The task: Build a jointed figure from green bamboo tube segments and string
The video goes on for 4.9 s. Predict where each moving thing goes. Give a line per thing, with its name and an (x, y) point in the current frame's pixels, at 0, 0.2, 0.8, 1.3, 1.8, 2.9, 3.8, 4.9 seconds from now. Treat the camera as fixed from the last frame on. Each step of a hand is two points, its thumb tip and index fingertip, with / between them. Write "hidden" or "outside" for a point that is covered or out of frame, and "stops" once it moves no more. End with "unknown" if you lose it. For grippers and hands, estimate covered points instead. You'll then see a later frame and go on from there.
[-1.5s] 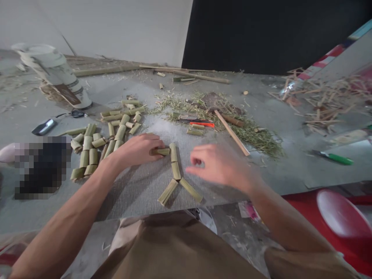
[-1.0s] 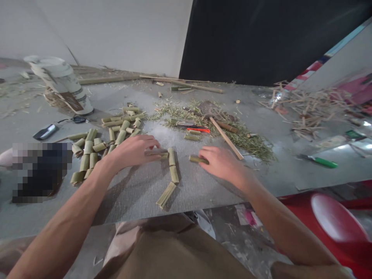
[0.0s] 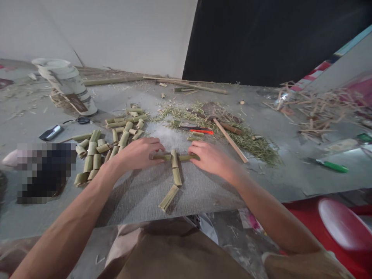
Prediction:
thick green bamboo tube: (169, 198) (169, 198) (167, 203) (196, 198) (191, 196) stops
long green bamboo tube: (188, 157) (194, 156) (204, 141) stops
thick green bamboo tube: (162, 157) (162, 156) (159, 157) (166, 194) (174, 191) (172, 194) stops
thin tan bamboo tube: hidden hidden hidden (150, 142) (150, 142) (161, 155) (167, 159) (164, 159)
thin green bamboo tube: (196, 139) (196, 139) (196, 139) (196, 139) (196, 139) (190, 152) (185, 157) (186, 157)
left hand: (162, 158)/(163, 153) (160, 159)/(161, 157) (158, 158)/(156, 159) (164, 200)/(154, 207) (174, 196)/(159, 201) (161, 155)/(160, 157) (167, 159)/(168, 159) (172, 195)/(162, 193)
right hand: (192, 158)/(192, 158) (199, 156)/(198, 156) (166, 235)/(171, 222) (202, 207)/(191, 195) (193, 210)/(190, 191) (190, 157)/(193, 159) (186, 157)/(187, 156) (192, 179)/(198, 177)

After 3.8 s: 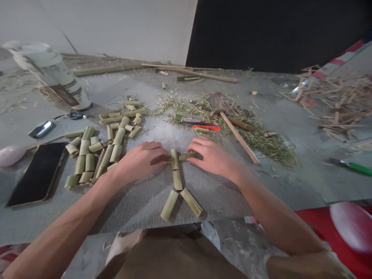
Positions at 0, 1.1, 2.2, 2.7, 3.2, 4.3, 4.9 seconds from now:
thick green bamboo tube: (191, 202) (191, 202) (193, 197) (189, 194) stops
long green bamboo tube: (209, 140) (209, 140) (209, 140) (209, 140) (209, 140) (209, 140) (207, 147)
thick green bamboo tube: (169, 205) (169, 205) (165, 200) stops
thin tan bamboo tube: (166, 160) (163, 160) (163, 160) (163, 160) (163, 160) (145, 161) (146, 161)
short thin green bamboo tube: (202, 131) (202, 131) (202, 131) (202, 131) (202, 131) (160, 159) (162, 159)
left hand: (166, 159)/(168, 159) (170, 202)/(160, 199) (165, 203)/(154, 208) (166, 201)/(154, 207) (159, 188)/(147, 190) (136, 159)/(139, 162) (138, 157)/(138, 163)
right hand: (188, 157)/(189, 155) (193, 184)/(200, 182) (195, 199)/(197, 201) (192, 196)/(194, 199) (196, 180)/(202, 174) (162, 158)/(163, 158) (178, 144)/(178, 144)

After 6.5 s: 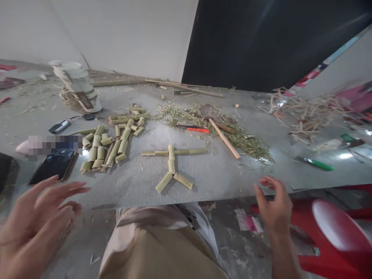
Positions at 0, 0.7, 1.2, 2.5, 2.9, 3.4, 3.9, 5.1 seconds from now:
long green bamboo tube: (198, 151) (200, 129) hidden (193, 139) (184, 137) (171, 133) (181, 132) (186, 127)
thin tan bamboo tube: (148, 153) (148, 153) (148, 153) (149, 151) (147, 137) (151, 147) (157, 151) (152, 144)
short thin green bamboo tube: (161, 153) (161, 153) (161, 153) (161, 153) (160, 153) (163, 137) (174, 135) (179, 134)
right hand: (253, 183)/(260, 178) (197, 136)/(199, 137) (202, 127)/(209, 137) (187, 142)/(188, 144) (160, 155)/(163, 155) (164, 139)/(164, 140) (176, 139)/(171, 136) (178, 129)/(179, 133)

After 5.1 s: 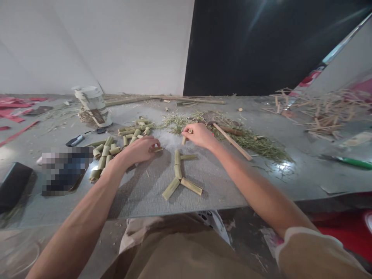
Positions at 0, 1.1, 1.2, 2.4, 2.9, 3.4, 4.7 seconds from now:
pale green bamboo tube: (177, 157) (177, 157) (177, 157) (177, 157) (177, 157) (178, 157) (161, 139)
long green bamboo tube: (191, 132) (203, 147) (214, 144) stops
thin tan bamboo tube: (158, 150) (168, 154) (168, 153) (169, 154) (168, 155) hidden (166, 151)
short thin green bamboo tube: (184, 139) (191, 144) stops
left hand: (159, 151)/(160, 149) (171, 155)/(175, 153) (170, 154)/(174, 153) (169, 155)/(169, 153) (169, 155)/(169, 151) (175, 171)/(181, 172) (158, 140)/(160, 139)
right hand: (183, 134)/(184, 139) (185, 132)/(184, 136) (186, 134)/(187, 137) (193, 147)/(195, 149) (197, 142)/(201, 143) (196, 140)/(197, 142) (190, 142)/(191, 143)

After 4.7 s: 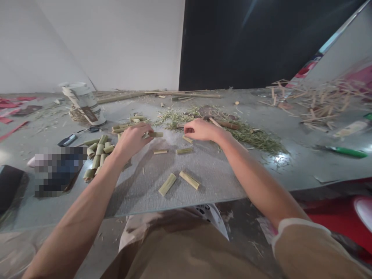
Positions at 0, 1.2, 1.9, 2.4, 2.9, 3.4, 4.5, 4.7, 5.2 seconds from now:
pale green bamboo tube: (156, 135) (147, 133) (147, 133) hidden hidden hidden hidden (147, 125) (195, 132)
pale green bamboo tube: hidden hidden (152, 140) (150, 140) (147, 140) (145, 139) (145, 148) (150, 149) (161, 151)
thin green bamboo tube: (185, 151) (173, 162) (176, 165) stops
short thin green bamboo tube: (188, 139) hidden (187, 139) (176, 150) stops
left hand: (153, 137)/(155, 135) (167, 150)/(172, 152) (170, 156)/(178, 154) (158, 143)/(158, 140) (152, 138)/(154, 135) (146, 141)/(147, 141) (141, 150)/(140, 153) unknown
right hand: (186, 137)/(187, 138) (180, 149)/(184, 153) (189, 136)/(190, 137) (174, 147)/(175, 148) (171, 146)/(174, 146) (203, 133)/(205, 134) (150, 134)/(144, 136) (154, 127)/(150, 128) (197, 133)/(196, 133)

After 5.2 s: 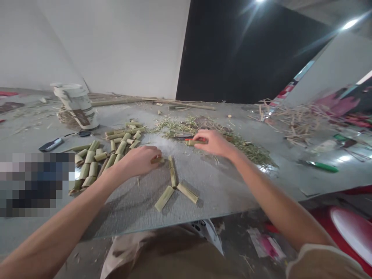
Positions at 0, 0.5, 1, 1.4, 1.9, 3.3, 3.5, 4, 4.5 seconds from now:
pale green bamboo tube: (193, 143) (182, 161) stops
long green bamboo tube: (206, 149) (206, 149) (201, 147) (198, 145) (193, 144) (187, 172) stops
thin tan bamboo tube: hidden hidden hidden hidden (154, 151) (164, 176) stops
left hand: (159, 161)/(158, 162) (162, 165)/(163, 163) (162, 164)/(163, 161) (159, 156)/(160, 154) (150, 152)/(150, 151) (156, 152)/(151, 157) (153, 147)/(143, 157) (153, 148)/(152, 153) (155, 153)/(161, 154)
right hand: (195, 144)/(194, 143) (181, 162)/(176, 162) (185, 161)/(181, 159) (185, 153)/(185, 153) (196, 144)/(195, 145) (191, 153)/(195, 159) (193, 148)/(205, 154) (192, 148)/(204, 155) (189, 158)/(183, 157)

